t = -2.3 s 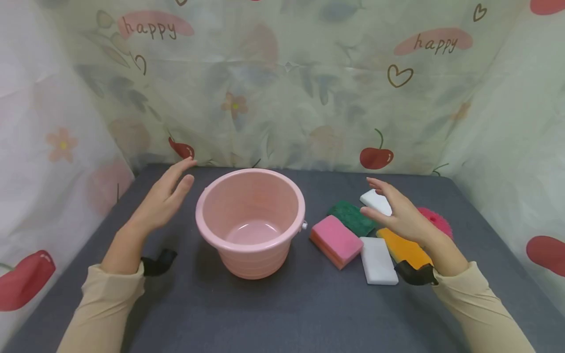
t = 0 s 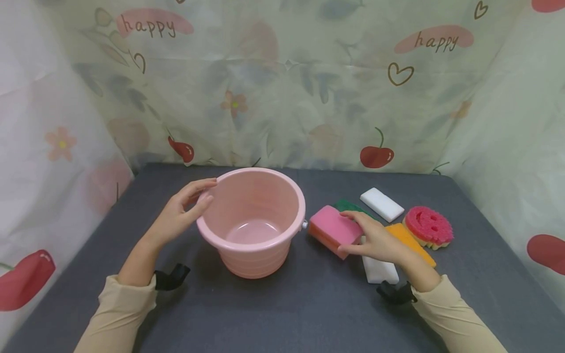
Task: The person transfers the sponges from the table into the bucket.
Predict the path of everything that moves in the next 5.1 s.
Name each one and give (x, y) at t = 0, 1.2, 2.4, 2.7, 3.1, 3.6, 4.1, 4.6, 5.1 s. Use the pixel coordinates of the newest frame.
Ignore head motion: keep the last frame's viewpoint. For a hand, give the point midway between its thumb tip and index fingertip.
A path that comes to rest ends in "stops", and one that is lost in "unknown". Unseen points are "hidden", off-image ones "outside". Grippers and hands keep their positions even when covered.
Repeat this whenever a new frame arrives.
pink and orange sponge: (335, 230) (339, 198) (329, 176) (319, 176) (306, 175) (286, 176) (274, 181) (264, 185) (259, 188)
right hand: (338, 228) (347, 201) (343, 184) (334, 184) (320, 186) (302, 187) (289, 190) (280, 192) (274, 194)

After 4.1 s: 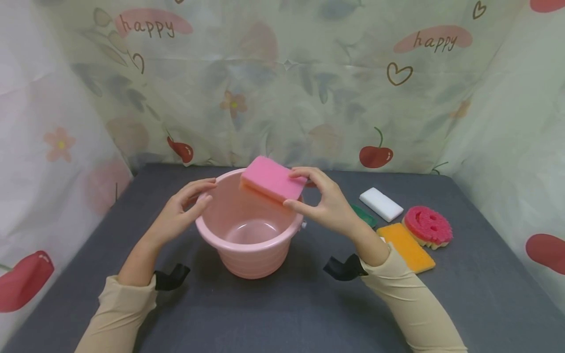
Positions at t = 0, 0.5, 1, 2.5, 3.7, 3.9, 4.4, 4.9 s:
pink and orange sponge: (273, 181) (263, 185) (258, 188) (256, 229) stops
green scouring sponge: (364, 217) (364, 217) (364, 217) (364, 217) (364, 217) (364, 217) (364, 217) (351, 216)
right hand: (288, 190) (279, 192) (273, 194) (279, 190) (345, 192) (350, 194) (354, 205) (349, 211)

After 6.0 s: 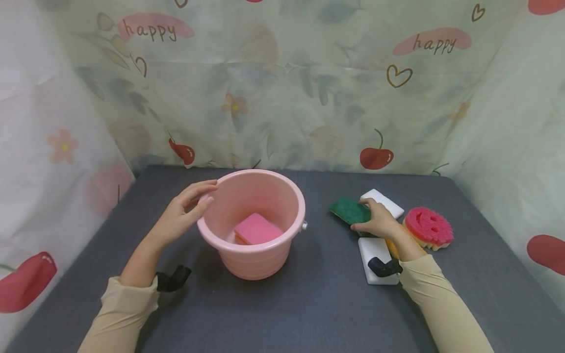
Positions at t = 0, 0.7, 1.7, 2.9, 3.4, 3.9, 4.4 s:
green scouring sponge: (351, 213) (354, 202) (353, 185) (316, 179) (296, 183) (278, 188) (269, 192)
right hand: (353, 212) (357, 203) (356, 187) (324, 185) (304, 190) (287, 195) (279, 196)

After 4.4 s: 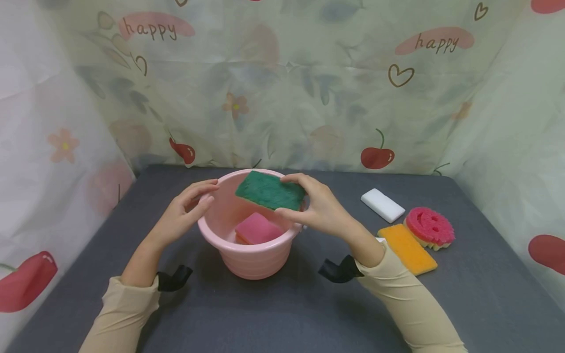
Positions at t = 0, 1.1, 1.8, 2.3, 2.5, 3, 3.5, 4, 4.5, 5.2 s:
green scouring sponge: (270, 192) (264, 198) (263, 225) stops
right hand: (280, 196) (269, 198) (285, 195) (314, 197) (323, 201) (343, 215) (358, 228) (364, 235) (360, 243) (359, 236)

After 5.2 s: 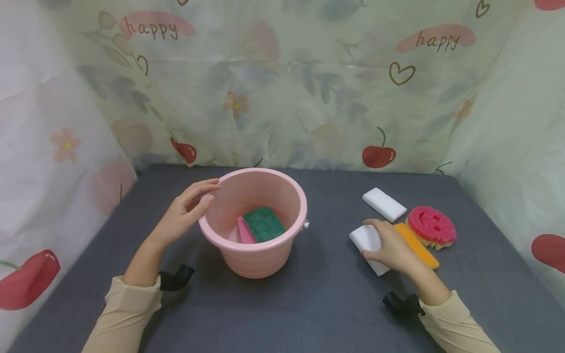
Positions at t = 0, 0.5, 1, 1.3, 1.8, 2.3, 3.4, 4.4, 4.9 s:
white rectangular sponge: (371, 248) (365, 234) (362, 220) (360, 213) (358, 200) (351, 190) (320, 179) (279, 187) (266, 192)
right hand: (360, 235) (357, 223) (356, 212) (355, 207) (353, 192) (345, 183) (315, 172) (276, 181) (263, 186)

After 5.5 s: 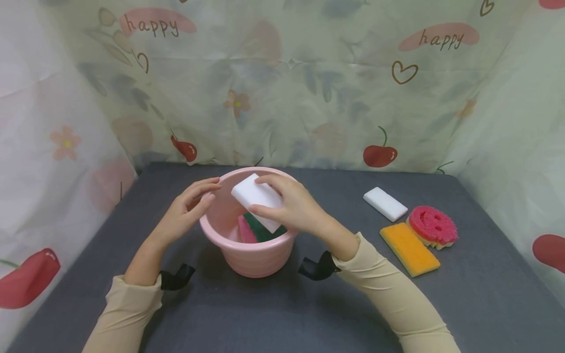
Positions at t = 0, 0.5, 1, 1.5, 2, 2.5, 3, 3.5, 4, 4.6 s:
white rectangular sponge: (259, 201) (254, 206) (246, 214) (246, 233) stops
right hand: (255, 194) (250, 201) (243, 205) (248, 207) (283, 197) (333, 195) (363, 208) (384, 220) (396, 232) (397, 238)

